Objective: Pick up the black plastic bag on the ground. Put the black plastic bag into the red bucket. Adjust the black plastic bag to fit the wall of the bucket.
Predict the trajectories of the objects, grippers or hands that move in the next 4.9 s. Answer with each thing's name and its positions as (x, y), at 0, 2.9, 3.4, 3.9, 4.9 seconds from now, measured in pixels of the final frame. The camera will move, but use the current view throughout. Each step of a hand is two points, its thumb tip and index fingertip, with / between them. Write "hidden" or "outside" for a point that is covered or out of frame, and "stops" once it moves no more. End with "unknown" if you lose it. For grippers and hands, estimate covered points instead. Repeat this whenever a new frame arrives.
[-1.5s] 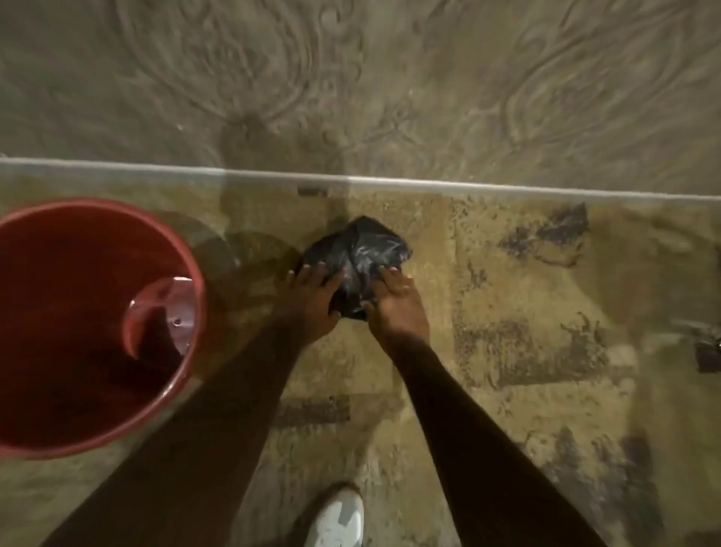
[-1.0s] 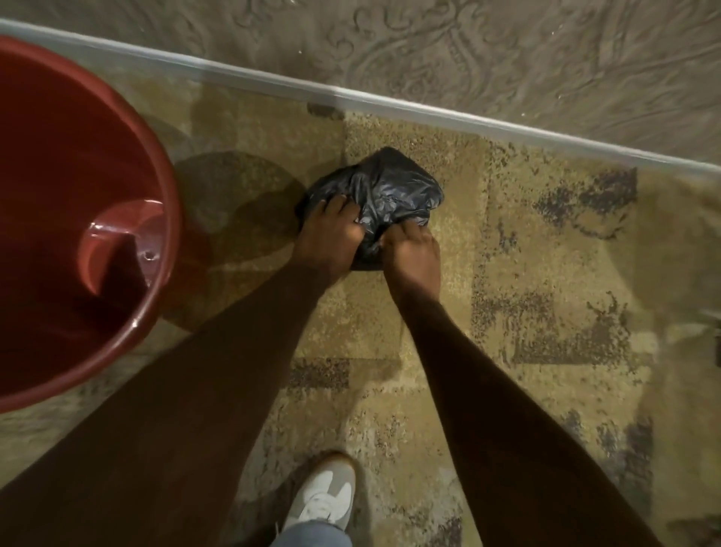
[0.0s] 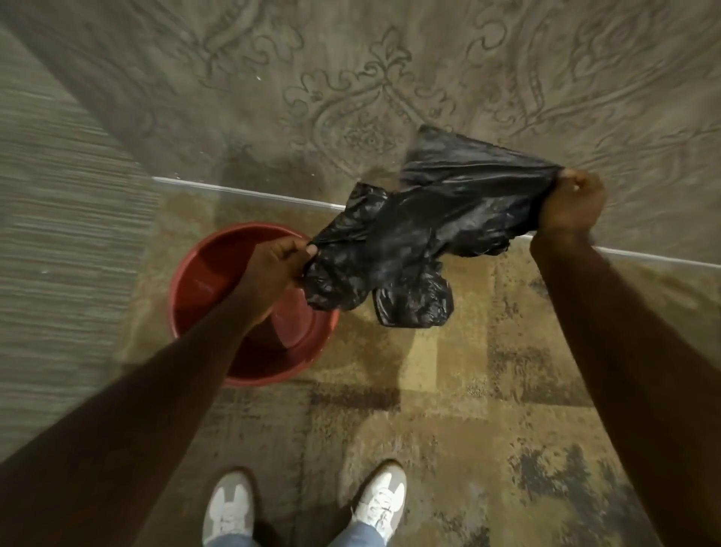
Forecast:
black plastic bag: (417, 220) (190, 287) (214, 309) (227, 328) (247, 277)
left hand: (312, 251)/(318, 260) (181, 389)/(245, 385) (212, 364)/(220, 342) (185, 375)/(187, 354) (173, 227)/(173, 235)
right hand: (568, 176)/(554, 176) (253, 281)/(215, 282) unknown

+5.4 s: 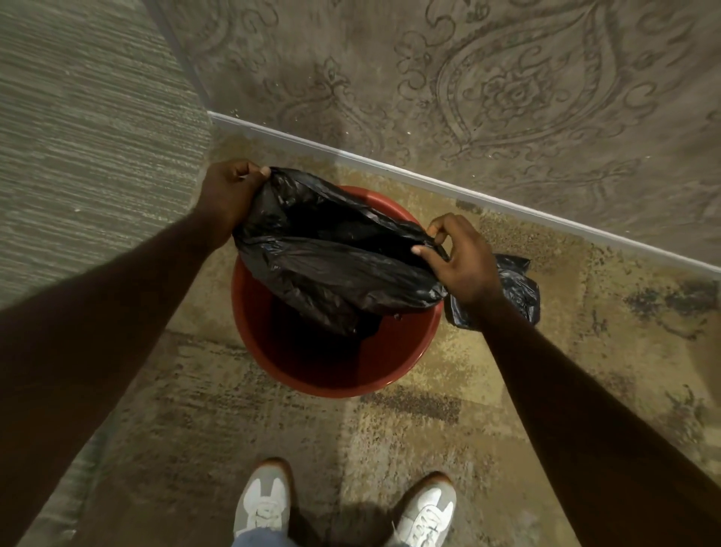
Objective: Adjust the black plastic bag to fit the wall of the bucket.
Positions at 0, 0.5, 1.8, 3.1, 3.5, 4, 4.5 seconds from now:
black plastic bag: (338, 254) (337, 254) (339, 278) (340, 308) (340, 288) (334, 288) (335, 294)
left hand: (267, 170)/(266, 185) (274, 178)/(277, 197) (252, 334)/(266, 332) (300, 402)/(301, 414) (304, 387)/(309, 389) (280, 387)/(290, 376) (289, 396)/(300, 377)
right hand: (414, 246)/(431, 237) (440, 218)/(438, 229) (420, 361)/(412, 349) (432, 369)/(434, 357) (424, 347)/(419, 330) (421, 352)/(421, 333) (425, 364)/(430, 344)

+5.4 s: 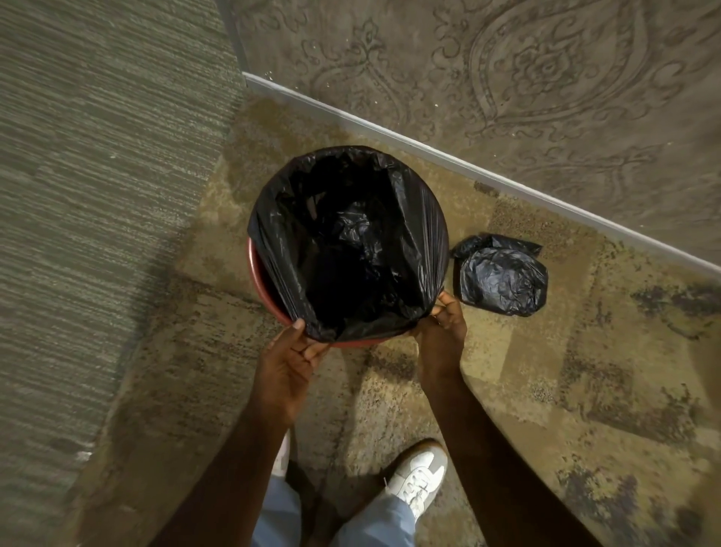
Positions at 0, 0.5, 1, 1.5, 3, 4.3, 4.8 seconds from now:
black plastic bag: (349, 244) (364, 248) (355, 246) (348, 237) (340, 258) (340, 247) (354, 243)
red bucket: (348, 249) (361, 254) (349, 253) (329, 243) (342, 255) (353, 266) (364, 266)
left hand: (305, 323)/(321, 314) (286, 308)/(299, 307) (275, 305)/(300, 294) (254, 280)/(277, 282) (283, 337)/(275, 338) (255, 281)/(257, 276) (286, 195)/(275, 203)
right hand: (414, 322)/(428, 290) (400, 338)/(415, 314) (461, 322)/(474, 295) (332, 342)/(319, 318) (416, 308)/(422, 327) (424, 301)/(417, 296) (449, 302)/(454, 274)

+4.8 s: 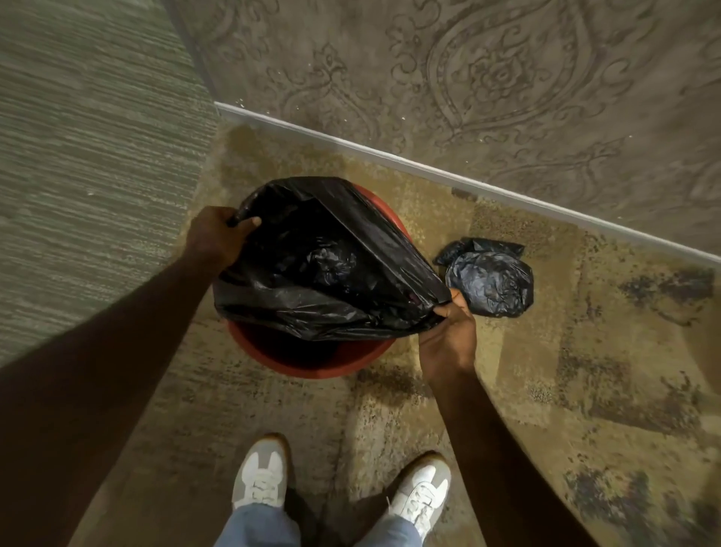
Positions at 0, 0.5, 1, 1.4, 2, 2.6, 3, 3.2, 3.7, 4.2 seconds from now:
black plastic bag: (329, 259) (343, 278) (347, 280) (332, 241) (324, 252) (321, 267) (317, 259) (317, 257) (315, 264) (311, 276)
red bucket: (315, 305) (315, 305) (315, 305) (315, 305) (315, 305) (307, 306) (309, 305) (310, 304) (311, 287) (311, 287)
left hand: (258, 217)/(249, 226) (264, 236)/(259, 231) (318, 214)/(314, 222) (295, 152)/(284, 167) (282, 173)/(264, 200) (225, 226)/(227, 239) (219, 274)/(222, 276) (187, 261)/(190, 272) (247, 292)/(264, 292) (244, 350)/(249, 366)
right hand: (428, 310)/(431, 282) (449, 286)/(443, 265) (440, 273)/(439, 248) (446, 234)/(436, 210) (422, 254)/(418, 262) (409, 330)/(407, 312) (407, 319)/(398, 316) (400, 308)/(392, 301) (396, 321)/(387, 318) (399, 327)/(392, 320)

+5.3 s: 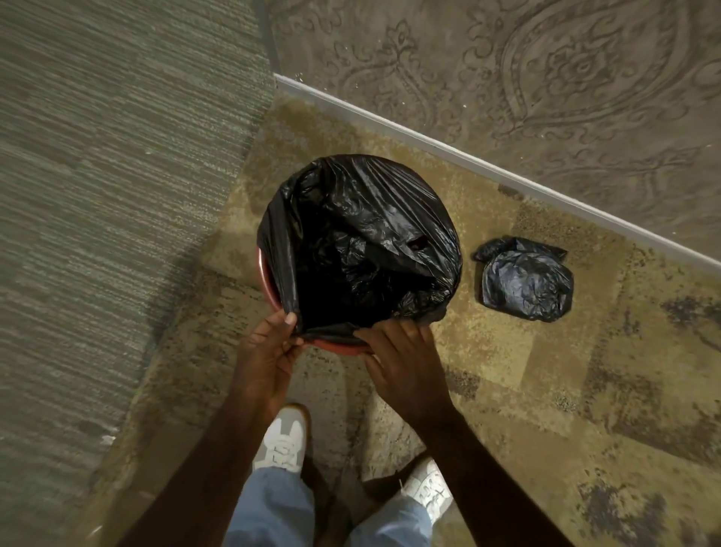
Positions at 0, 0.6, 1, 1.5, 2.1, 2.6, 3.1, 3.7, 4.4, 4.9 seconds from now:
black plastic bag: (360, 250) (360, 256) (359, 254) (351, 257) (352, 274) (338, 280) (347, 279) (350, 280) (356, 271) (355, 271)
red bucket: (359, 256) (359, 260) (358, 257) (350, 258) (358, 271) (343, 280) (352, 279) (355, 281) (355, 273) (355, 273)
left hand: (294, 316)/(301, 308) (307, 323)/(306, 321) (303, 320)/(300, 317) (275, 326)/(289, 317) (261, 294)/(272, 294) (245, 254)/(256, 266) (249, 221)/(283, 237) (268, 237)/(275, 242) (313, 281)/(322, 240) (258, 228)/(240, 219)
right hand: (366, 348)/(363, 329) (394, 351)/(391, 357) (395, 376)/(383, 363) (385, 393)/(365, 375) (327, 231)/(304, 210) (339, 197)/(306, 169) (328, 188)/(317, 168) (319, 230)/(302, 194) (373, 305)/(378, 282) (489, 248)/(473, 258)

